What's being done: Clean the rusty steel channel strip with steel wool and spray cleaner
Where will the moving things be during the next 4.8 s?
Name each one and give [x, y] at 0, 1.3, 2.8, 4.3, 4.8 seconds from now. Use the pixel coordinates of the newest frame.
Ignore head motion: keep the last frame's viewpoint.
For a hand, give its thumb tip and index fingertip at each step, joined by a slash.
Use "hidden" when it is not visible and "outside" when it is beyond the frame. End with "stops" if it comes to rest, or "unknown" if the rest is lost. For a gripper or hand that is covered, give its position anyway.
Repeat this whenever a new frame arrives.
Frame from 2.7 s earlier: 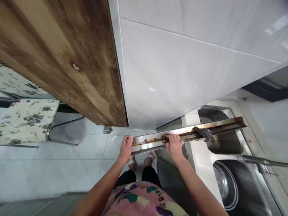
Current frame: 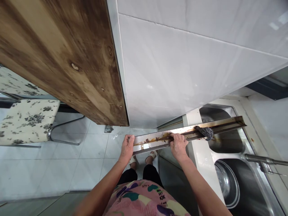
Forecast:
right hand: [174, 141]/[170, 136] [174, 140]/[174, 136] [168, 138]/[168, 137] [218, 135]/[221, 137] [212, 136]/[211, 134]

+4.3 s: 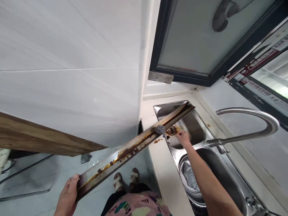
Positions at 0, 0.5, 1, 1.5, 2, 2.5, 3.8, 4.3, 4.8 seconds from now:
right hand: [176, 134]/[178, 136] [174, 136]/[173, 134] [175, 135]/[174, 135] [174, 133]/[174, 138] [174, 137]/[175, 139] [172, 137]/[176, 138] [168, 138]/[168, 137] [174, 136]/[172, 135] [179, 131]/[178, 129]

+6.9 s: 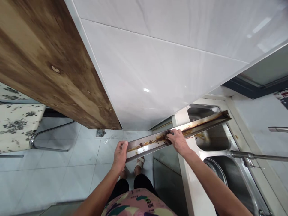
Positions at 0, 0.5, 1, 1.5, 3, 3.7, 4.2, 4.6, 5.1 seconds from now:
long rusty steel channel strip: [181, 132] [184, 130] [187, 129] [186, 130] [185, 132] [188, 131] stops
steel wool scrubber: [169, 136] [168, 135] [170, 134] [163, 136] [151, 144] [143, 146] [141, 147] [163, 141] [164, 139]
left hand: [126, 141]/[126, 145] [135, 137]/[135, 141] [138, 136]/[138, 141] [137, 137]/[139, 141] [139, 137]/[144, 138] [136, 136]/[144, 138] [137, 135]/[145, 138] [139, 137]/[145, 137] [146, 139]/[144, 142]
right hand: [169, 136]/[167, 137] [170, 134]/[170, 135] [172, 132]/[171, 133] [165, 135]/[163, 136] [150, 145]/[150, 146] [143, 142]/[143, 142] [141, 150]/[139, 150] [162, 144]/[160, 145] [162, 140]/[162, 142]

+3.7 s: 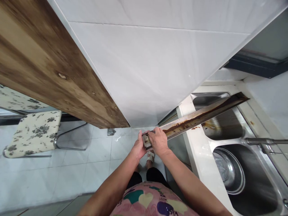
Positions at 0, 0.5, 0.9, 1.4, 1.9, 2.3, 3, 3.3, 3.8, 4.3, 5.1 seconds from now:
long rusty steel channel strip: [193, 120] [193, 120] [192, 120] [194, 119] [195, 119] [196, 117] [195, 117] [195, 116] [195, 116] [191, 117] [188, 117]
steel wool scrubber: [149, 139] [147, 139] [168, 133] [170, 131] [174, 128] [182, 125] [187, 121] [177, 124] [200, 115] [195, 119] [171, 130]
left hand: [141, 130]/[149, 131] [142, 129]/[150, 131] [144, 130]/[150, 130] [150, 132]/[149, 134] [150, 131]/[149, 133] [150, 131]/[149, 133] [151, 130]/[150, 133] [151, 129]/[150, 133] [150, 130]/[148, 135] [148, 127]/[147, 132] [148, 127]/[147, 132]
right hand: [148, 135]/[149, 135] [147, 142]/[146, 143] [167, 136]/[166, 137] [167, 132]/[168, 134] [177, 125]/[177, 127] [181, 122]/[181, 124] [184, 119]/[184, 121] [176, 120]/[176, 121] [198, 114]/[199, 115] [191, 120]/[191, 121] [169, 129]/[169, 131]

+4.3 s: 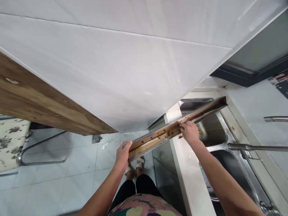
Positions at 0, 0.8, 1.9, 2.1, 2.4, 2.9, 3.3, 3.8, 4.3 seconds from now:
steel wool scrubber: [182, 127] [158, 141] [186, 121] [173, 128] [180, 126] [173, 130] [172, 130] [182, 126] [182, 125]
right hand: [179, 129]/[178, 129] [156, 140]/[156, 142] [186, 121]/[185, 121] [174, 127]/[173, 128] [176, 127]/[176, 129] [171, 130]/[171, 130] [171, 129]/[171, 130] [179, 124]/[178, 124] [181, 128]/[181, 121]

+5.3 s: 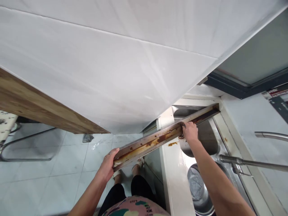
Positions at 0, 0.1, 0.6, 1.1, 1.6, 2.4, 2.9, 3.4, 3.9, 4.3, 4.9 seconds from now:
steel wool scrubber: [183, 125] [184, 126] [186, 124] [198, 119] [174, 131] [173, 133] [177, 129] [181, 127] [184, 125] [186, 125] [181, 126]
right hand: [184, 126]/[183, 126] [183, 126]/[182, 126] [185, 124]/[185, 125] [198, 118]/[196, 119] [175, 129]/[174, 131] [175, 130]/[175, 131] [177, 128]/[177, 130] [180, 127]/[180, 128] [184, 124]/[184, 125] [186, 123]/[187, 124] [177, 127]/[177, 126]

